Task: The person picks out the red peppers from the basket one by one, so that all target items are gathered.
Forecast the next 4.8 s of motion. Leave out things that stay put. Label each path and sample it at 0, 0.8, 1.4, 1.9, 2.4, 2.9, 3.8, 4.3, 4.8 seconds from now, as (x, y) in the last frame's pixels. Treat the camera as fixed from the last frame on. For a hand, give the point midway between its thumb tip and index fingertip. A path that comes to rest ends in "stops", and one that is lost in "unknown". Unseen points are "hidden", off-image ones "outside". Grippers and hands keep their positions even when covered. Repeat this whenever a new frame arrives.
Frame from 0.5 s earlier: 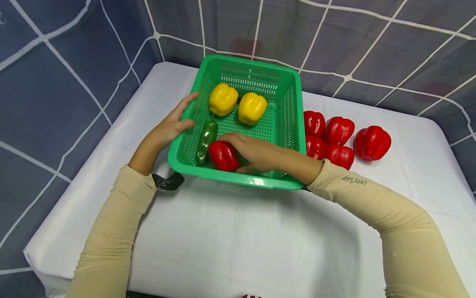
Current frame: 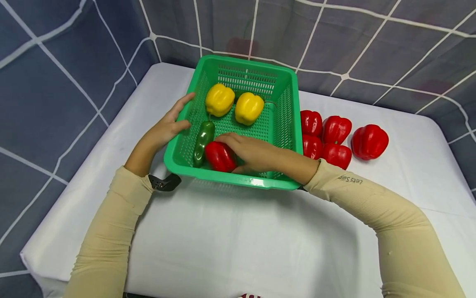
red bell pepper: (221, 157) (222, 156) (230, 145) (240, 137) (259, 129) (296, 119) (361, 134) (374, 146) (374, 161)
right hand: (220, 158) (221, 156) (230, 146) (241, 138) (262, 129) (303, 119) (369, 137) (381, 149) (382, 164)

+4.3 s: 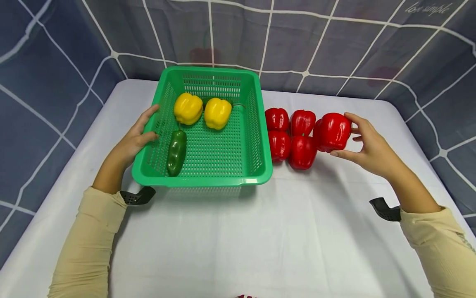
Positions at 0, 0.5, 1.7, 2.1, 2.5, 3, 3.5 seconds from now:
red bell pepper: (333, 132) (337, 147) (330, 157) stops
right hand: (339, 134) (344, 148) (335, 159) (335, 160) (335, 159) (343, 160) (351, 161)

